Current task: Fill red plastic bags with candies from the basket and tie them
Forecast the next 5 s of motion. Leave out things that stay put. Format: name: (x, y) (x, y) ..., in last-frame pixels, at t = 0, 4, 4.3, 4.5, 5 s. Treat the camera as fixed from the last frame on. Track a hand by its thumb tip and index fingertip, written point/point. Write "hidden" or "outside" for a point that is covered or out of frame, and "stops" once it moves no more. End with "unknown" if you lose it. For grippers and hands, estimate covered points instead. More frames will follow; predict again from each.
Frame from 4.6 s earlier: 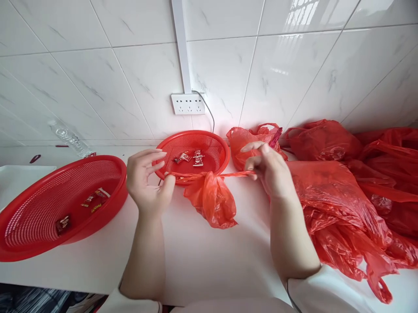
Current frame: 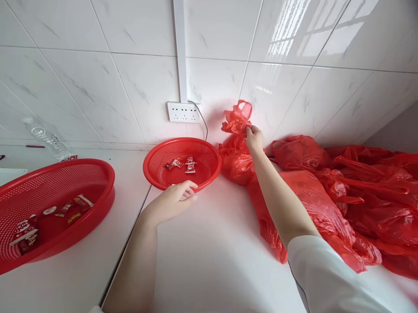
small knotted red plastic bag: (237, 120) (248, 144) stops
left hand: (198, 195)/(199, 190) (191, 235)/(188, 229) (192, 237)/(191, 232) (192, 245)/(206, 221) (189, 238)/(198, 213)
right hand: (246, 126)/(240, 132) (231, 242)/(219, 221) (220, 229)/(212, 232) (220, 235)/(207, 224) unknown

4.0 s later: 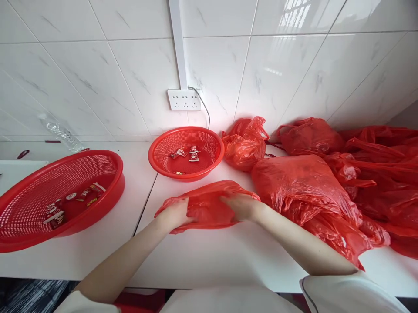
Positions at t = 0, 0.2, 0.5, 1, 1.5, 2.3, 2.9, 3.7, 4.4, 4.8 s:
red plastic bag with handles: (208, 207) (207, 213) (207, 213) (203, 210) (200, 215) stops
round red plastic basket: (186, 153) (186, 153) (186, 153) (186, 153) (186, 153) (195, 145) (192, 144) (184, 142) stops
dark red snack packet with white ends: (194, 156) (194, 156) (194, 156) (194, 156) (194, 156) (194, 156) (196, 180) (211, 162) (205, 180) (203, 202)
left hand: (194, 217)/(191, 211) (194, 218)/(193, 213) (194, 225)/(207, 204) (191, 219)/(200, 197) (180, 169)/(193, 183) (190, 188)/(194, 187) (190, 188)/(197, 186) (185, 185)/(188, 178) (186, 185)/(190, 180) (187, 186)/(191, 181)
right hand: (231, 223)/(220, 205) (220, 211)/(212, 213) (220, 216)/(207, 206) unknown

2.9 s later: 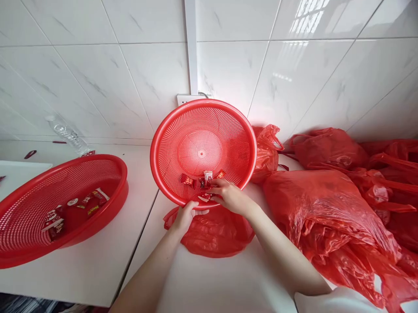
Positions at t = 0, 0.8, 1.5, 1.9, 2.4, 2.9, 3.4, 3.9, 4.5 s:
round red plastic basket: (203, 154) (195, 151) (193, 148) (195, 149) (195, 148) (194, 146) (198, 147) (191, 147) (189, 146)
dark red snack packet with white ends: (206, 193) (225, 175) (218, 196) (215, 221) stops
dark red snack packet with white ends: hidden hidden hidden (210, 185) (212, 182) (214, 182) (235, 176) (212, 196) (203, 216)
left hand: (199, 201)/(207, 199) (194, 198)/(197, 190) (194, 198)/(199, 192) (196, 199)/(200, 194) (196, 199)/(199, 192) stops
right hand: (211, 196)/(206, 193) (221, 180)/(218, 173) (223, 197)/(216, 204) (218, 194)/(210, 193) (214, 186)/(207, 181) (219, 182)/(214, 181) (234, 169)/(214, 170) (212, 198)/(210, 187) (213, 201)/(211, 203)

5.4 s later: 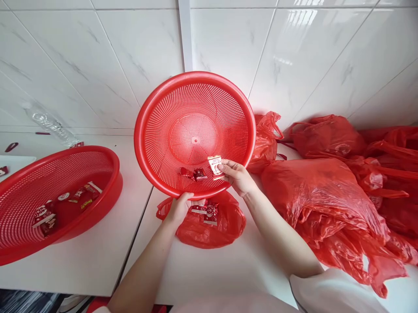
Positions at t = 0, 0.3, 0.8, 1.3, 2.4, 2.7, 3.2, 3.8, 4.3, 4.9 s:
round red plastic basket: (195, 136) (194, 136) (195, 136) (188, 135) (206, 137) (195, 136) (191, 136) (180, 134) (215, 141) (198, 136)
white and red candy packet: (216, 168) (217, 170) (218, 168) (214, 188) (205, 219) stops
red candy with gold print: (186, 172) (186, 172) (186, 172) (186, 172) (213, 170) (213, 170) (212, 172) (194, 214) stops
small dark wrapped candy: (199, 174) (199, 174) (199, 174) (199, 174) (199, 174) (199, 174) (199, 174) (199, 174) (216, 182) (212, 177)
left hand: (195, 192)/(199, 187) (194, 192)/(198, 186) (195, 192)/(200, 185) (192, 190)/(195, 182) (200, 195)/(204, 189) (196, 192)/(200, 186) (193, 191)/(197, 183) (185, 188)/(186, 178) (203, 199)/(209, 191) (195, 193)/(199, 181)
right hand: (220, 166)/(216, 163) (220, 167)/(216, 163) (222, 163)/(218, 164) (211, 181)/(207, 177) (213, 175)/(209, 166) (212, 178)/(208, 169) (211, 180)/(206, 172) (207, 209)/(197, 208) (214, 183)/(213, 177) (214, 174)/(208, 174)

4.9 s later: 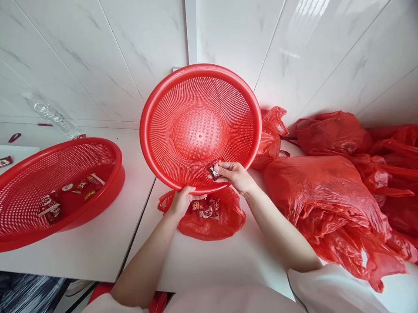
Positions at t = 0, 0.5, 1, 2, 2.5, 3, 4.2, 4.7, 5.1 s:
round red plastic basket: (201, 130) (189, 130) (209, 132) (192, 127) (161, 121) (185, 112) (62, 83) outside outside
round red plastic basket: (56, 191) (56, 191) (56, 191) (56, 191) (56, 191) (56, 191) hidden (173, 148) (171, 149)
small dark wrapped candy: (214, 170) (206, 209) stops
small bright red candy: (209, 158) (209, 158) (222, 173) (215, 181) hidden hidden hidden (197, 179) (197, 179)
left hand: (197, 187)/(201, 175) (193, 184)/(198, 181) (201, 190)/(206, 181) (193, 184)/(198, 181) (178, 178)/(181, 170) (176, 180)/(183, 167) unknown
right hand: (216, 168)/(210, 168) (207, 187)/(205, 187) (213, 184)/(210, 177) (215, 176)/(212, 177) (208, 196)/(192, 188) (224, 166)/(227, 158) (215, 178)/(218, 164) (96, 249)/(103, 225) (101, 218)/(100, 189)

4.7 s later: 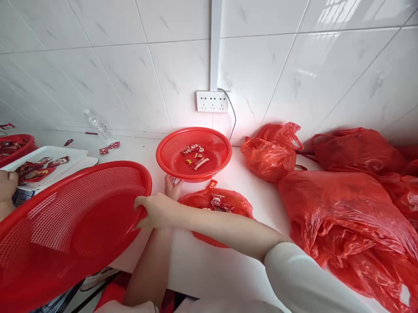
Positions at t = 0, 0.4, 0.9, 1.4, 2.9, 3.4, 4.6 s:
red plastic bag with handles: (219, 211) (219, 211) (217, 219) (224, 219) (235, 220) (275, 229) (249, 193)
round red plastic basket: (72, 233) (77, 200) (87, 197) stops
left hand: (182, 179)/(174, 172) (178, 180)/(175, 175) (192, 201)/(183, 205) (195, 189)/(194, 189) (166, 197)/(161, 195) (229, 169)/(231, 137) (226, 186)/(239, 192)
right hand: (131, 231)/(136, 213) (134, 208)/(135, 184) (219, 186)/(211, 184) (215, 195)/(214, 190) (285, 201)/(276, 182) (284, 151)/(276, 138) (241, 182)/(227, 174)

